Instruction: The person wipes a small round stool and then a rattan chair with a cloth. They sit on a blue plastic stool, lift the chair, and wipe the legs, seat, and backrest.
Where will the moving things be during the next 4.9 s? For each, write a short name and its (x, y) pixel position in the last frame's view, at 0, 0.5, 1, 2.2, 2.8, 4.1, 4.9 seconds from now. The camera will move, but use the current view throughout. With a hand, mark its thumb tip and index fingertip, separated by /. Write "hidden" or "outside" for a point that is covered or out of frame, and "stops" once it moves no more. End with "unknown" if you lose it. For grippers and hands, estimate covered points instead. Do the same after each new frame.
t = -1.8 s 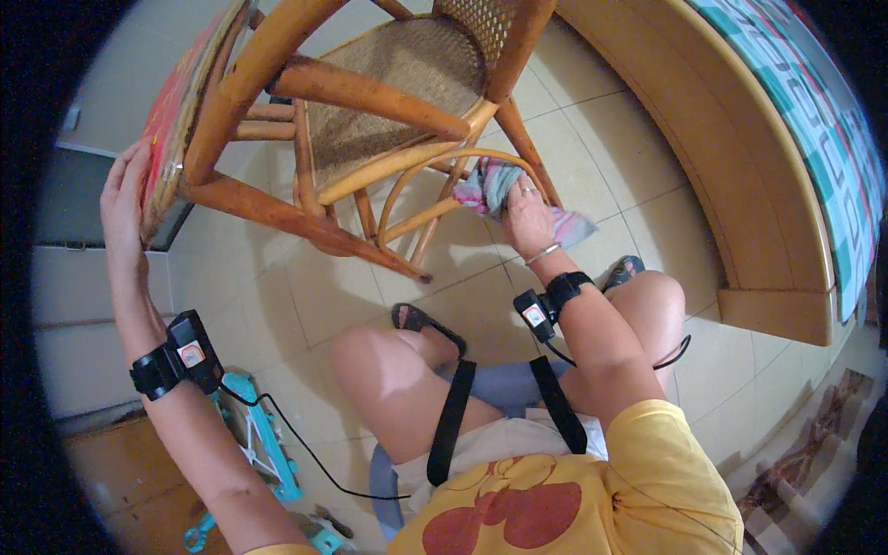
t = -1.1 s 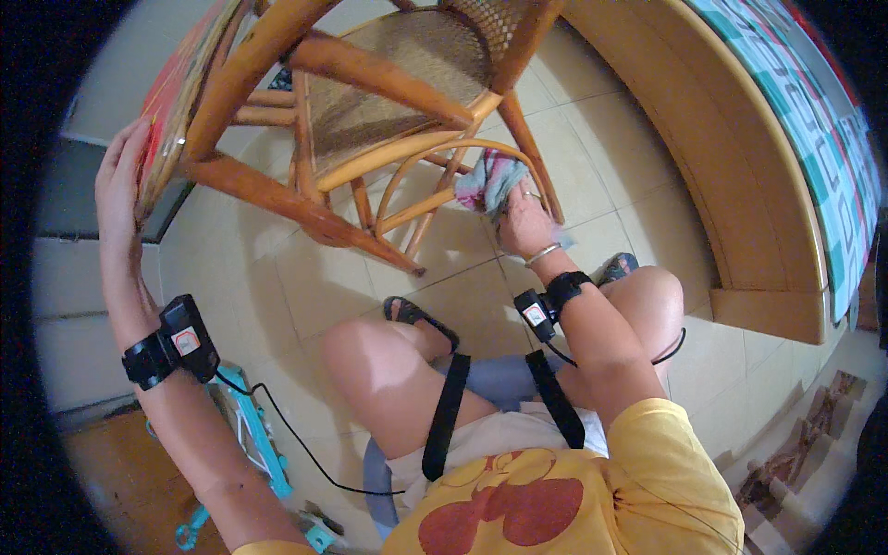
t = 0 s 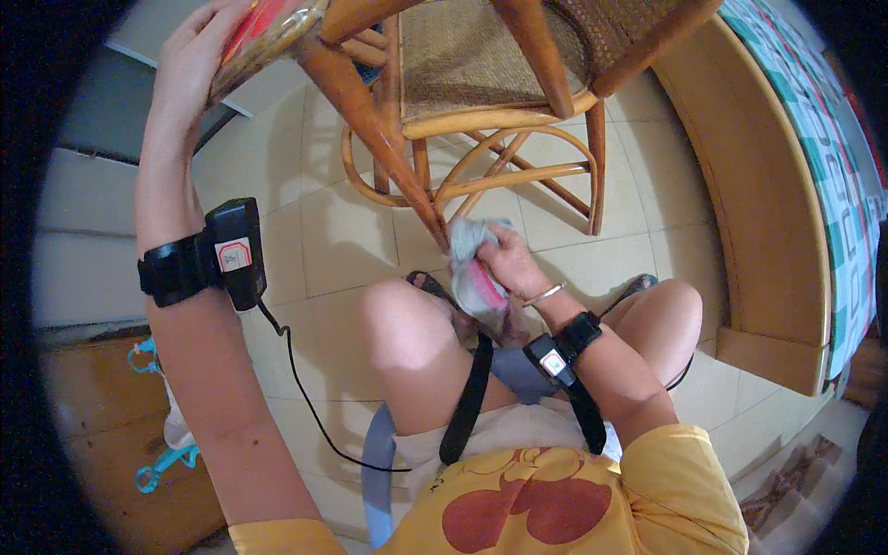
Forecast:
rattan chair: (472, 90) (474, 90) (469, 97) (440, 100) (451, 94) (451, 94) (481, 99)
pink and blue cloth: (473, 266) (441, 212) (536, 231) (574, 228) (552, 251) (571, 215) (587, 186)
left hand: outside/(254, 3) outside outside (126, 103)/(132, 91) (104, 104)/(113, 79) (232, 107)/(188, 57) (458, 144)/(447, 139)
right hand: (479, 249)/(470, 239) (433, 240)/(431, 229) (551, 211)/(548, 202) (568, 225)/(570, 225) (557, 236)/(552, 233) (575, 191)/(571, 177) (598, 165)/(600, 148)

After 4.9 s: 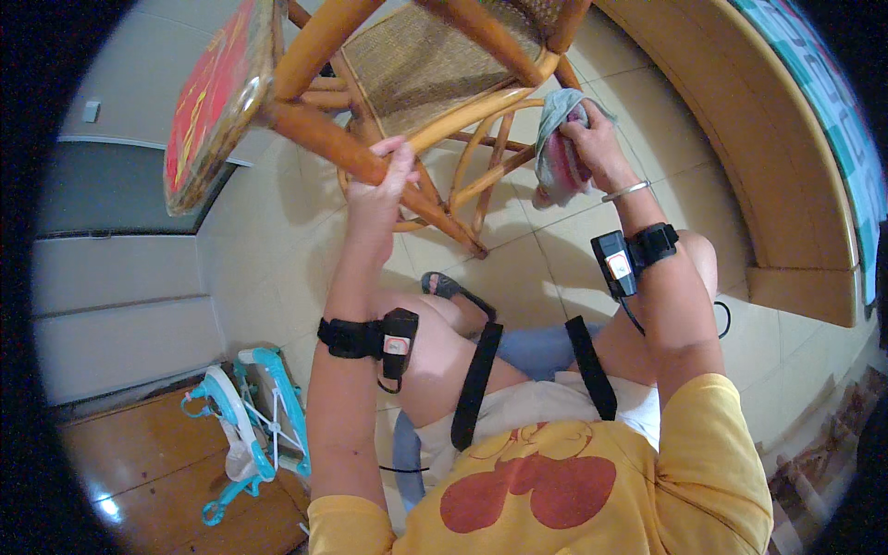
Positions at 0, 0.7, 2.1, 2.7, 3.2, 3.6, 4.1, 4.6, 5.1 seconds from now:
rattan chair: (423, 97) (441, 102) (416, 96) (398, 101) (415, 115) (428, 119) stops
pink and blue cloth: (559, 150) (489, 255) (521, 193) (486, 216) (500, 186) (475, 234) (407, 201) (491, 264) (480, 263)
left hand: (402, 147)/(399, 144) (434, 142)/(397, 133) (392, 153)/(390, 180) (352, 131)/(347, 159) (326, 101)/(322, 120) (334, 90)/(329, 107) (325, 73)/(326, 91) (327, 64)/(327, 85) (327, 61)/(331, 81)
right hand: (563, 126)/(562, 108) (483, 245)/(487, 237) (525, 194)/(514, 185) (497, 237)/(480, 226) (497, 204)/(485, 181) (473, 263)/(454, 241) (395, 197)/(395, 164) (456, 291)/(459, 276) (466, 255)/(474, 232)

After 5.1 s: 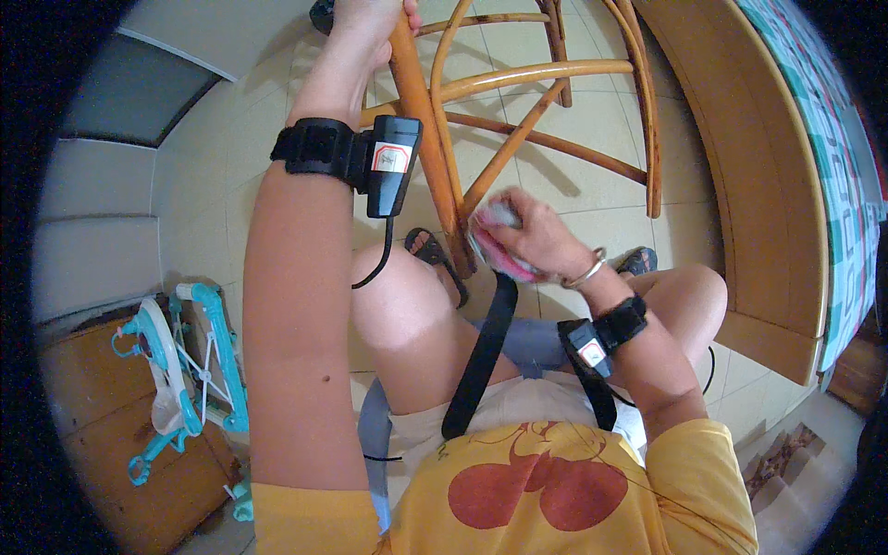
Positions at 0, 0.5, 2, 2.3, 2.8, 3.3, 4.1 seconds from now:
rattan chair: (493, 72) (490, 68) (493, 59) (494, 51) (489, 47) (488, 28) (499, 20)
pink and blue cloth: (497, 241) (457, 206) (532, 154) (531, 153) (528, 217) (615, 226) (626, 197)
right hand: (487, 229)/(496, 206) (441, 237)/(428, 215) (537, 144)/(546, 137) (522, 168)/(524, 148) (546, 193)/(546, 186) (636, 207)/(641, 202) (639, 188)/(655, 179)

